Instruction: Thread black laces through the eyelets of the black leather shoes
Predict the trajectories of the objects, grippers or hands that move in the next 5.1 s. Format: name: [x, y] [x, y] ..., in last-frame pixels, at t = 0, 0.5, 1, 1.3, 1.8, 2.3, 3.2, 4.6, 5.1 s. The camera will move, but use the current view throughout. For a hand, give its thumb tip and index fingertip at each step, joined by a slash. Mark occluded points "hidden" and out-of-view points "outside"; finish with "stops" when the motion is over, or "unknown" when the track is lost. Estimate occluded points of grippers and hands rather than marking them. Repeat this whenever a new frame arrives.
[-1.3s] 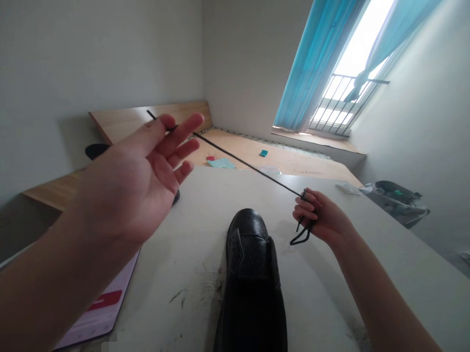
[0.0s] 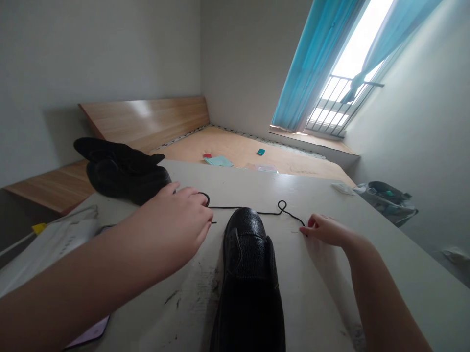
black shoelace: [261, 212] [263, 220] [228, 208] [219, 207] [222, 208] [222, 208] [223, 208] [276, 255] [287, 259]
left hand: [207, 219]/[201, 229] [209, 232]/[206, 239] [216, 232]/[225, 239] [219, 238]/[237, 239] [228, 239]/[238, 240] [231, 238]/[238, 243] [226, 236]/[232, 241] stops
right hand: [300, 220]/[301, 218] [298, 201]/[288, 202] [277, 229]/[276, 233] [277, 253]/[281, 254] [277, 248]/[281, 247] [275, 251]/[273, 239] [273, 252]/[267, 241] [269, 247]/[272, 250] [285, 267]/[273, 264]

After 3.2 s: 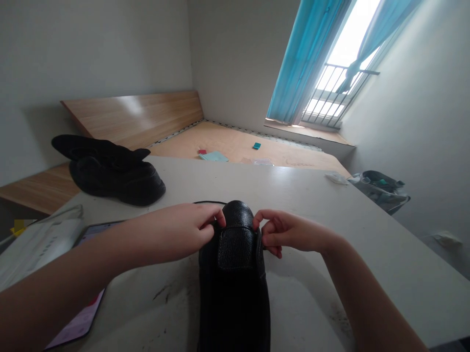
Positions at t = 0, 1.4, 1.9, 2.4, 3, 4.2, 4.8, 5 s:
black shoelace: [210, 201] [261, 247] [272, 250] [264, 240] [229, 214] [197, 205] [228, 231] [226, 231]
left hand: [212, 229]/[220, 234] [212, 233]/[218, 238] [216, 231]/[220, 237] [223, 215]/[226, 219] [230, 184]/[227, 200] [240, 192]/[239, 209] [208, 215]/[215, 221] [201, 224]/[212, 228]
right hand: [260, 243]/[256, 233] [255, 238]/[260, 241] [271, 257]/[260, 254] [262, 222]/[269, 233] [230, 183]/[238, 205] [239, 208]/[249, 251] [237, 198]/[250, 230] [236, 201]/[246, 227]

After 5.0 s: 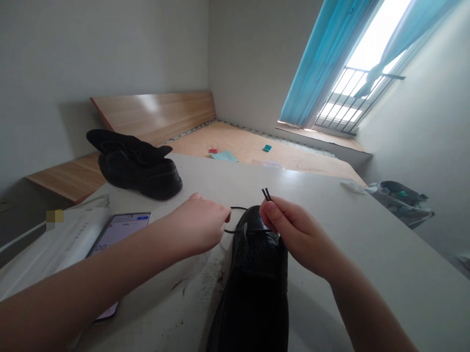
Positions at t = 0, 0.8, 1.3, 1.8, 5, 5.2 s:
black shoelace: [246, 232] [247, 188] [272, 185] [274, 196] [371, 238] [330, 182]
black leather shoe: [254, 279] [254, 279] [254, 279] [254, 279] [257, 310] [257, 310]
left hand: [220, 223]/[229, 227] [248, 196]/[265, 169] [270, 219]/[282, 205] [267, 238]/[271, 218] [277, 287]/[252, 250] [276, 293]/[249, 249]
right hand: [262, 203]/[269, 229] [257, 209]/[264, 234] [269, 189]/[263, 204] [285, 194]/[284, 201] outside [402, 115]/[442, 135]

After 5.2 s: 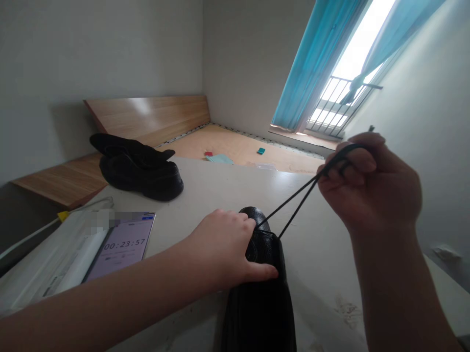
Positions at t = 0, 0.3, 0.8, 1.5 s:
black shoelace: [316, 179] [289, 151] [286, 155] [297, 166]
left hand: [276, 272]/[250, 240] [280, 219]/[268, 216] [282, 207]/[290, 207] [275, 211]/[288, 217]
right hand: [363, 129]/[386, 145] [316, 98]/[322, 126] [310, 111]/[306, 137] [324, 111]/[320, 131]

